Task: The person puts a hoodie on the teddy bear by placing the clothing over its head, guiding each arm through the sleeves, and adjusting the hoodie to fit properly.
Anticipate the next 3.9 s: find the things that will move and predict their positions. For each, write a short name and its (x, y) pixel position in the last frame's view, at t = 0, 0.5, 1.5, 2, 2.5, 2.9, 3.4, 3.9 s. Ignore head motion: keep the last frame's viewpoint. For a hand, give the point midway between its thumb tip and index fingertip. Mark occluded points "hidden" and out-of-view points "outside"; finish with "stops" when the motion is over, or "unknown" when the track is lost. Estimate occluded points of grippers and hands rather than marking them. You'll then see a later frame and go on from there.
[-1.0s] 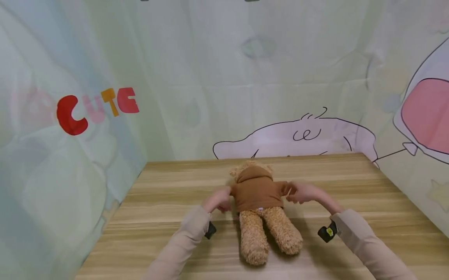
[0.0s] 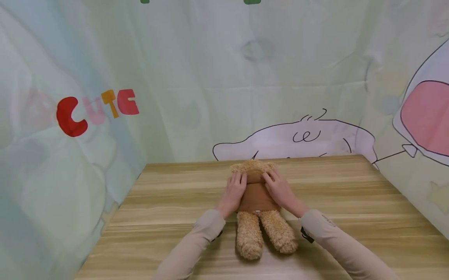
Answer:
tan teddy bear: (257, 205) (259, 205) (264, 208) (274, 195) (271, 205) stops
small brown hoodie: (256, 194) (258, 193) (259, 192) (269, 191) (270, 197) stops
left hand: (235, 178) (237, 176) (240, 185) (243, 177) (253, 193) (251, 203) stops
right hand: (255, 177) (260, 171) (268, 206) (259, 210) (280, 193) (274, 197) (274, 192) (273, 189)

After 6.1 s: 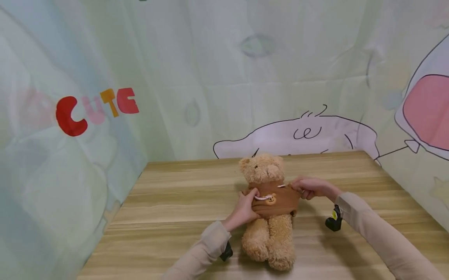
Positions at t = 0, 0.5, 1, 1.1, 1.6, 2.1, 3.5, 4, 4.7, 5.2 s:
tan teddy bear: (269, 211) (267, 212) (269, 207) (270, 207) (268, 207) (271, 208) (277, 213) (275, 211) (274, 208) (266, 206)
left hand: (252, 206) (250, 207) (244, 200) (243, 202) (246, 198) (234, 194) unknown
right hand: (287, 187) (305, 176) (273, 190) (274, 191) (273, 193) (271, 197) (274, 198) (272, 198) (271, 197) (273, 190)

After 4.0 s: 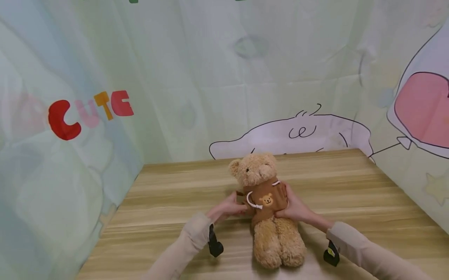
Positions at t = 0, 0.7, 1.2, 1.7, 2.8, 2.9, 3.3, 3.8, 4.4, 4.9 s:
tan teddy bear: (270, 210) (269, 208) (261, 206) (257, 205) (257, 203) (257, 203) (258, 206) (254, 204) (253, 201) (256, 201)
small brown hoodie: (267, 201) (266, 198) (261, 195) (257, 195) (256, 190) (257, 190) (256, 197) (254, 195) (254, 192) (257, 192)
left hand: (235, 199) (231, 194) (229, 189) (227, 187) (249, 200) (249, 199) (232, 213) (235, 191) (232, 185) (239, 191)
right hand: (267, 197) (266, 196) (268, 189) (266, 184) (258, 201) (258, 201) (269, 205) (262, 176) (259, 179) (258, 180)

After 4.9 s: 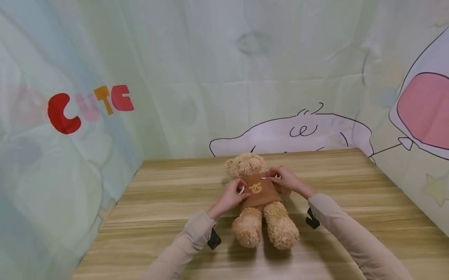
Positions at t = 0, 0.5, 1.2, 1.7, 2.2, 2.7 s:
left hand: (239, 189) (234, 181) (224, 185) stops

